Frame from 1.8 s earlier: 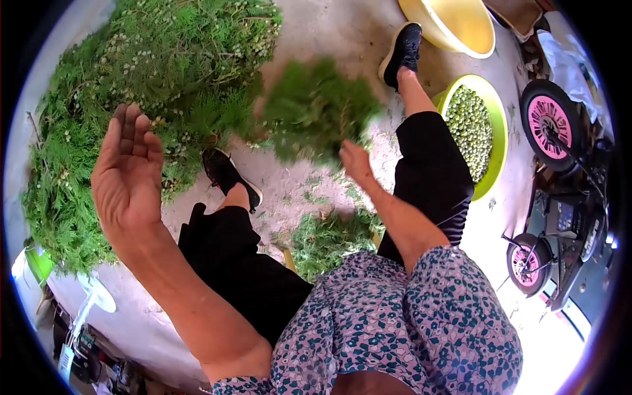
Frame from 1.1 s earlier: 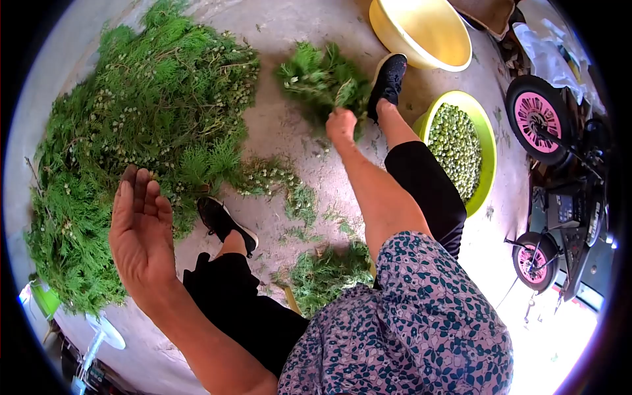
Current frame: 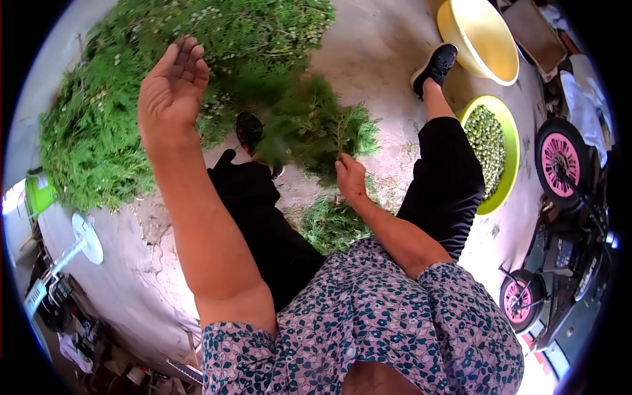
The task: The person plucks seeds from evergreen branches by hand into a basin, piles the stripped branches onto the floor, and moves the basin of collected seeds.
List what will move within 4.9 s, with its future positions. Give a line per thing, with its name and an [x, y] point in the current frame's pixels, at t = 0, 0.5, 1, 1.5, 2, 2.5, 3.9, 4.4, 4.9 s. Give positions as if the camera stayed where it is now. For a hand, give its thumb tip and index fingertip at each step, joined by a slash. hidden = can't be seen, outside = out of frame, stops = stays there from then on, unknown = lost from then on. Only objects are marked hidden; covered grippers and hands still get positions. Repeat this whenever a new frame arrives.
green evergreen branch: [311, 123] [317, 75] [186, 17] [258, 49] stops
lime green basin of seeds: [486, 153] [486, 153] [486, 153] [486, 153] [482, 148] [479, 143] [421, 95] [412, 56] [407, 59]
left hand: [171, 48]/[180, 44] [171, 63]/[178, 60] [168, 53]/[170, 45] [261, 16]/[260, 15] [310, 24]/[309, 22] [315, 23]/[312, 21] [302, 19]/[301, 17] [281, 24]/[282, 22] [197, 89]/[204, 81]
right hand: [340, 161]/[341, 154] [356, 100]/[359, 91] [234, 76]/[249, 52] [448, 121]/[460, 120] [452, 120]/[455, 119] [448, 117]/[450, 117] [438, 151]/[437, 152] [403, 106]/[397, 104] [409, 174]/[405, 172]

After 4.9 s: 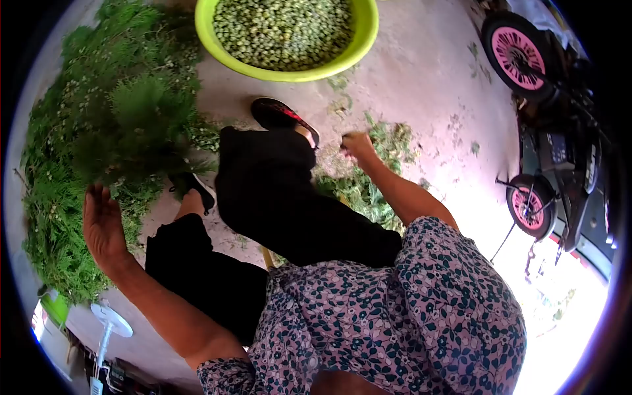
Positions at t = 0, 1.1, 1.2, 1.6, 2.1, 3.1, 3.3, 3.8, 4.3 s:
small loose seed: hidden [417, 141] [417, 141] [417, 141] [417, 141] [417, 141] [417, 141] [397, 100] [360, 103]
left hand: [89, 198]/[91, 186] [347, 145]/[342, 123] [371, 138]/[370, 121] [383, 123]/[383, 111] [385, 124]/[384, 107] [386, 125]/[384, 107] [381, 129]/[381, 109] [391, 119]/[387, 100] [382, 126]/[383, 104]
right hand: [342, 141]/[338, 140] [364, 198]/[361, 198] [373, 192]/[370, 191] [402, 154]/[414, 150] [407, 151]/[416, 144] [401, 119]/[401, 115] [402, 121]/[412, 117] [391, 105]/[397, 97] [359, 106]/[360, 101]

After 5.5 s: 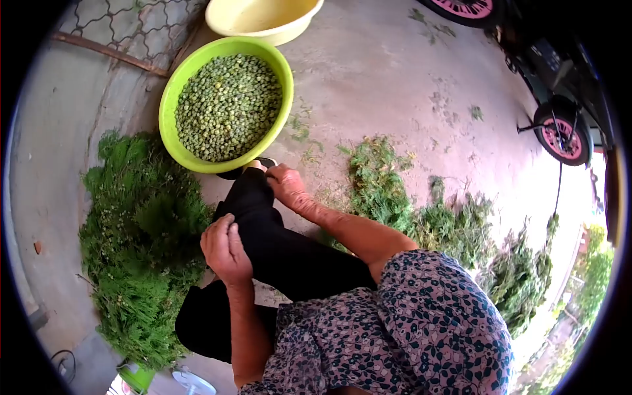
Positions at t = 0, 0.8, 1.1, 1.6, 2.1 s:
left hand: [234, 225]/[231, 217] [242, 237]/[238, 228] [253, 243]/[250, 235] [254, 235]/[252, 229] [242, 253]/[235, 243]
right hand: [270, 181]/[268, 175] [304, 96]/[303, 93] [299, 81]/[300, 72] [305, 97]/[306, 92] [279, 90]/[281, 84]

